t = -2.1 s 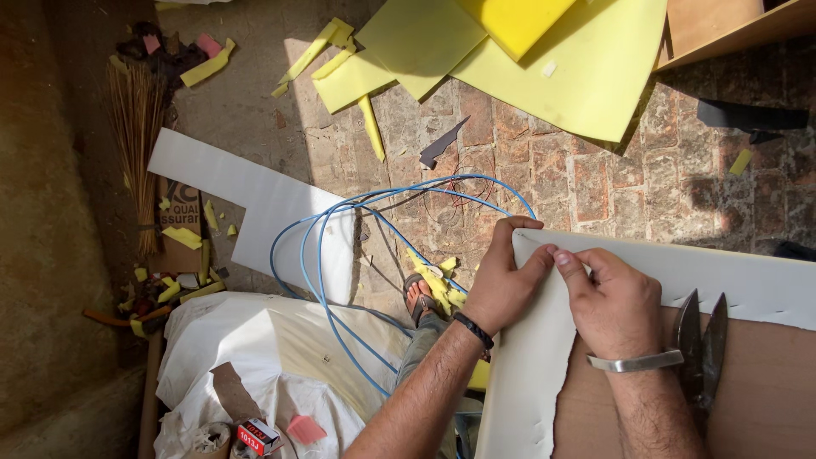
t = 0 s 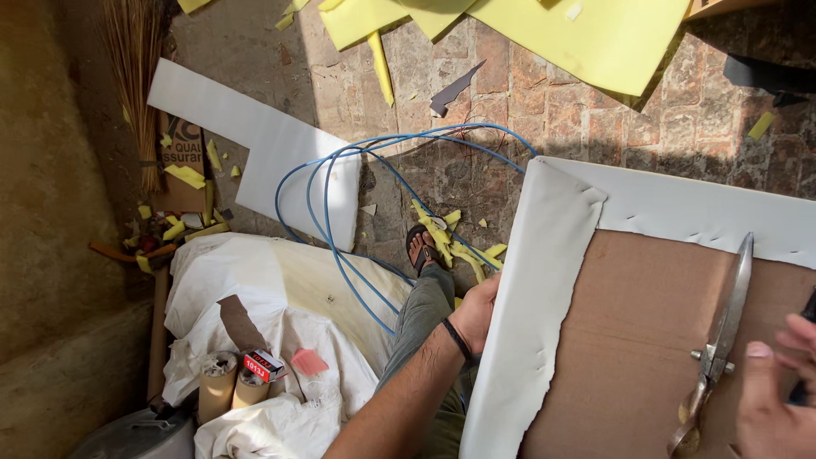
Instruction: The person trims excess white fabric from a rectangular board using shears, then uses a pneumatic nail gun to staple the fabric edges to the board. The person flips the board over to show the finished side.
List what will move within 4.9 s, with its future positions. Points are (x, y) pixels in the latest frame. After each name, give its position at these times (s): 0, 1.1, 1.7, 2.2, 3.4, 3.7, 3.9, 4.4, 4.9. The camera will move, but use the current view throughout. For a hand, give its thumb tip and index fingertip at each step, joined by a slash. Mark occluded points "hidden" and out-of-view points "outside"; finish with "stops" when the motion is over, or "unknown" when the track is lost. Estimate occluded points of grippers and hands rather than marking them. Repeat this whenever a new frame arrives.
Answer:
blue pneumatic staple gun: (807, 351) (807, 351) outside (647, 282) (679, 396) stops
left hand: (501, 268)/(534, 278) (499, 267)/(518, 246) (563, 286)/(540, 211) (565, 301)/(536, 217) (456, 395)/(495, 392) (459, 378)/(492, 368) (461, 372)/(493, 348) (467, 365)/(482, 320) (479, 385)/(479, 333)

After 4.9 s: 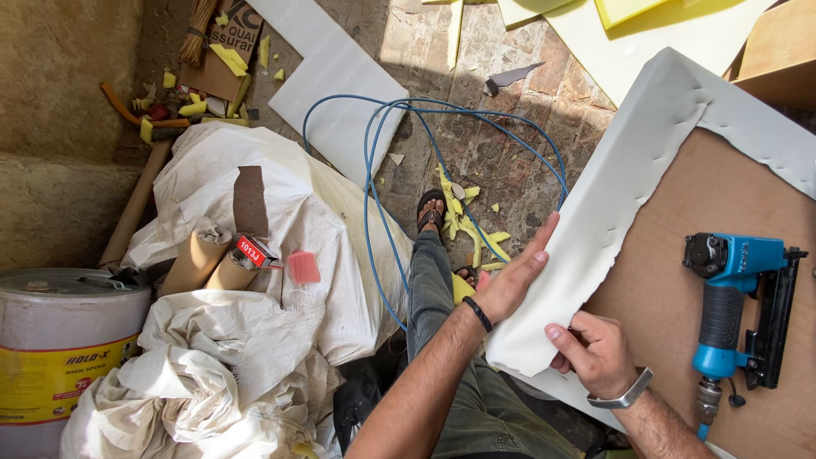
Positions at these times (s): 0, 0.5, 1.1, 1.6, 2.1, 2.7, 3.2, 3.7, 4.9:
blue pneumatic staple gun: (733, 300) (722, 303) (664, 334) (649, 372) (731, 411) (731, 411) (731, 411) (731, 411) (615, 446)
left hand: (545, 254)/(550, 215) (570, 312)/(563, 241) (573, 324)/(570, 245) (539, 336)/(524, 263) (492, 314)/(511, 292) (500, 364)/(504, 339) (477, 326)/(489, 306) (508, 351)/(499, 306) (516, 364)/(502, 308)
right hand: (556, 321)/(554, 336) (693, 320)/(778, 290) (635, 333)/(646, 336) (632, 366)/(657, 377) (621, 377)/(655, 333) (533, 380)/(525, 364) (528, 377)/(522, 367) (525, 383)/(527, 381) (611, 441)/(644, 448)

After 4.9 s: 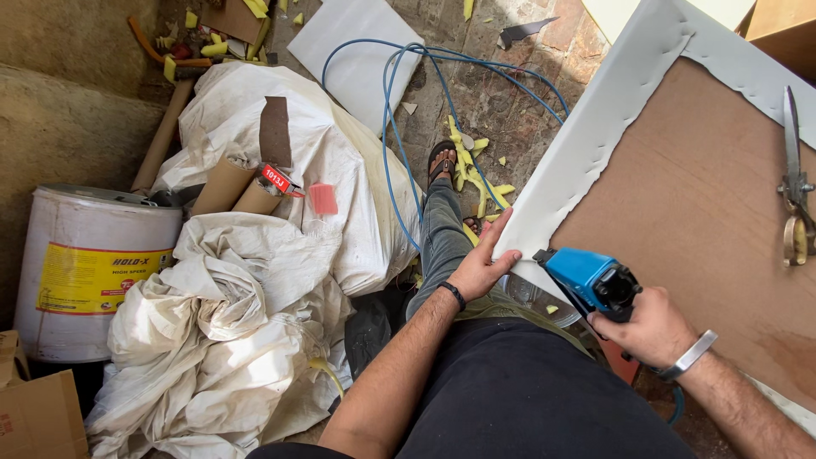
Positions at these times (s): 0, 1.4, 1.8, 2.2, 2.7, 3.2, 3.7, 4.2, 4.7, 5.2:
blue pneumatic staple gun: (599, 291) (596, 278) (667, 280) (762, 296) (742, 97) outside outside outside outside outside
left hand: (520, 256)/(509, 212) (512, 249)/(506, 208) (514, 248)/(508, 206) (535, 203)/(527, 155) (531, 156)/(544, 141) outside outside outside outside (796, 42)/(769, 64)
right hand: (597, 319)/(624, 325) (585, 299)/(603, 306) (624, 302)/(639, 315) (660, 287)/(660, 288) (616, 173)/(614, 182) (628, 113)/(622, 121) (658, 59)/(650, 68) (715, 48)/(697, 59) (714, 53)/(694, 65) (780, 7)/(761, 3)

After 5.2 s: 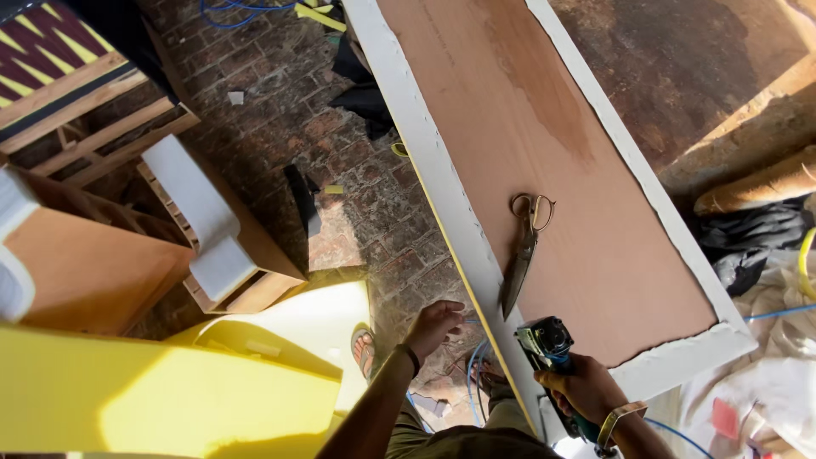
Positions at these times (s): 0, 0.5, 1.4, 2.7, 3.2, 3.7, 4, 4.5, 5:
large brass-handled shears: (525, 245) (525, 245) (525, 232) outside outside outside outside outside hidden
blue pneumatic staple gun: (555, 367) (403, 310) (287, 58) outside outside outside outside outside (118, 71)
left hand: (457, 319)/(461, 311) (361, 338)/(397, 252) (295, 79)/(278, 30) outside outside outside outside outside outside
right hand: (536, 378)/(547, 391) (400, 340)/(417, 332) (509, 243)/(543, 255) outside outside outside outside outside (119, 50)/(127, 69)

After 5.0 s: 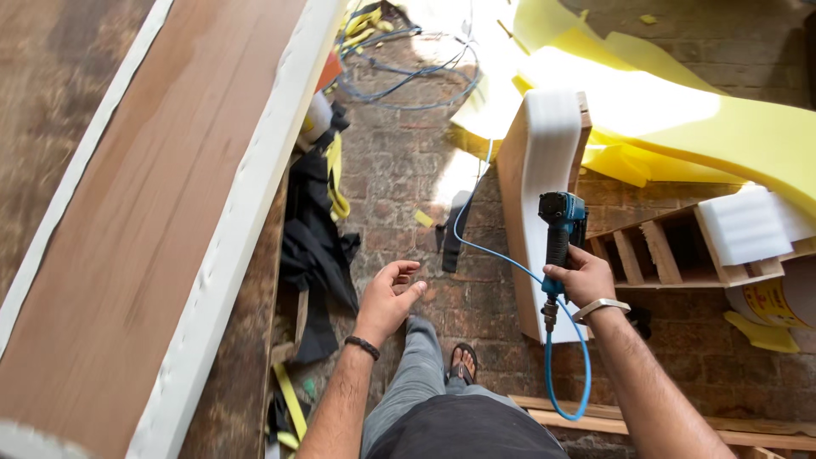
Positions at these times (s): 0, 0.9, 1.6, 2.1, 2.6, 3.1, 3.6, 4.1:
long board upholstered in white fabric: (159, 198) (159, 198) (159, 198) (270, 89) (218, 81) (52, 48) (3, 38) (45, 62)
blue pneumatic staple gun: (561, 236) (554, 113) hidden hidden hidden hidden hidden hidden
left hand: (422, 285)/(414, 266) (438, 108)/(433, 109) (315, 70)/(310, 72) (158, 72)/(138, 81) (86, 6)/(72, 39) outside outside outside
right hand: (547, 269)/(551, 251) (546, 131)/(559, 120) (383, 71)/(384, 74) (338, 66)/(352, 82) (287, 47)/(305, 73) (137, 25)/(156, 54) outside outside

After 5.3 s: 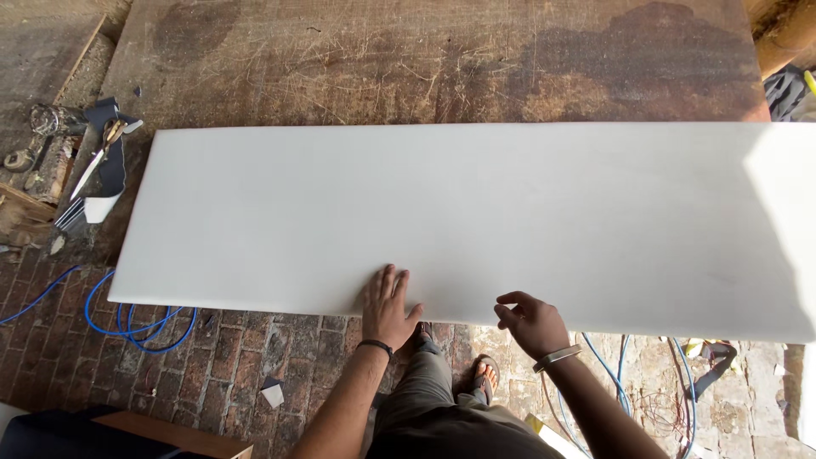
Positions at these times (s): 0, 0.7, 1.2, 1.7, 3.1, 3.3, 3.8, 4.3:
left hand: (420, 305)/(403, 269) (369, 136)/(363, 138) (442, 151)/(437, 129) (492, 149)/(461, 123) (442, 338)/(411, 309) (411, 372)/(387, 356) (397, 346)/(394, 345) (484, 230)/(468, 197)
right hand: (500, 308)/(502, 303) (491, 132)/(507, 126) (490, 142)/(512, 126) (661, 147)/(689, 124) (539, 336)/(545, 290) (553, 284)/(558, 248) (497, 271)/(498, 234) (496, 327)/(498, 273)

